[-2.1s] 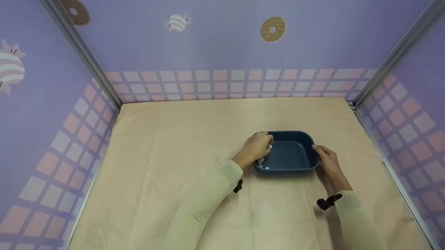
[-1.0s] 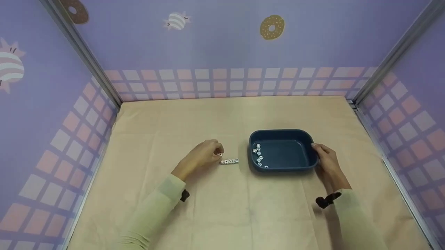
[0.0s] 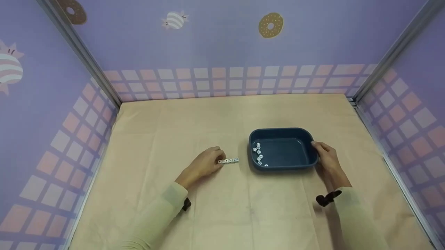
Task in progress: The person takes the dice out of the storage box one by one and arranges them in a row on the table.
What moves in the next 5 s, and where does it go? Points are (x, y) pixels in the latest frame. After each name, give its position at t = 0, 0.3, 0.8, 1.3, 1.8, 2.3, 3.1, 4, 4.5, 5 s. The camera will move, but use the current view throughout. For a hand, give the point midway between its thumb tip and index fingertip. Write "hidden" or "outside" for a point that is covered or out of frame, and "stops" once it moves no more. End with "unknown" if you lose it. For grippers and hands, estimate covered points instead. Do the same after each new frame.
small white die: (261, 156) (261, 156) (261, 156) (261, 156) (261, 156) (261, 156) (260, 157) (264, 149) (236, 151) (214, 158)
left hand: (222, 160) (223, 159) (238, 149) (259, 145) (262, 150) (262, 151) (260, 153) (262, 146) (233, 147) (212, 156)

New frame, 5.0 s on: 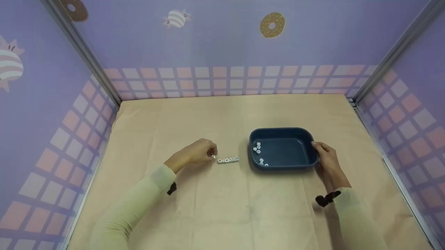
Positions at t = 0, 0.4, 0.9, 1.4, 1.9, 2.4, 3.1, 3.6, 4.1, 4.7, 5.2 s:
small white die: (261, 160) (261, 160) (261, 160) (261, 160) (261, 160) (261, 160) (261, 160) (262, 160) (262, 160) (256, 145) (218, 151)
left hand: (212, 155) (214, 158) (219, 159) (220, 158) (242, 145) (262, 148) (262, 155) (259, 156) (260, 157) (253, 143) (217, 150)

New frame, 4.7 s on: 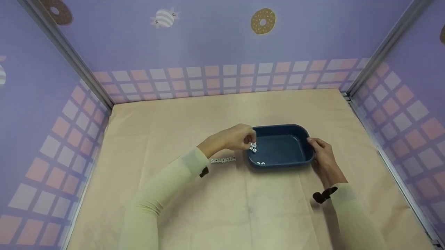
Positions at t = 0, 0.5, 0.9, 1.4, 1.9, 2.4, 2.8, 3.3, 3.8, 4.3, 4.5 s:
small white die: (251, 144) (213, 152) (207, 161) stops
left hand: (249, 142) (212, 150) (206, 158) (209, 159) (211, 159) (237, 147) (254, 146) (258, 154) (257, 157) stops

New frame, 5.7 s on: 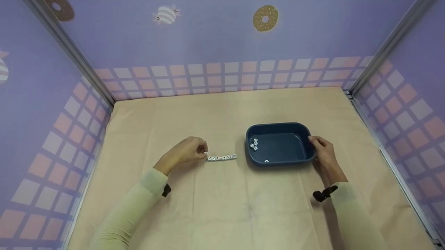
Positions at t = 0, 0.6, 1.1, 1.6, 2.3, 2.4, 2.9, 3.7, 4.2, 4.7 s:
small white die: (266, 161) (266, 161) (266, 161) (266, 161) (266, 161) (266, 161) (266, 161) (265, 154) (223, 143) (200, 150)
left hand: (204, 152) (205, 157) (207, 158) (223, 149) (264, 150) (264, 152) (265, 156) (263, 151) (222, 142) (199, 149)

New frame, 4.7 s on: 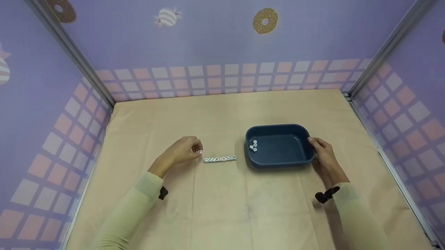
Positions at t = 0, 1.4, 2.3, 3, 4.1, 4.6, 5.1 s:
small white die: (200, 151) (202, 160) (203, 160) (203, 160) (203, 161) hidden hidden
left hand: (199, 150) (200, 159) (203, 159) (204, 159) (203, 160) (224, 149) (244, 142)

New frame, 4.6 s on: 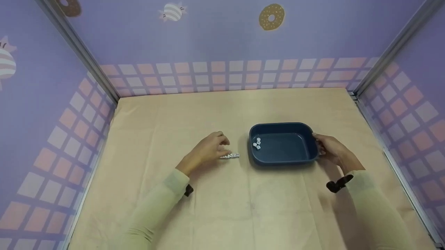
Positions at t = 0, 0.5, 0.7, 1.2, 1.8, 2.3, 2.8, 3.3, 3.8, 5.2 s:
small white die: (259, 147) (259, 147) (259, 147) (259, 147) hidden hidden hidden (264, 143) (221, 143) (202, 158)
left hand: (227, 146) (248, 140) (251, 139) (259, 140) (262, 145) (260, 145) (258, 145) (261, 143) (220, 140) (204, 156)

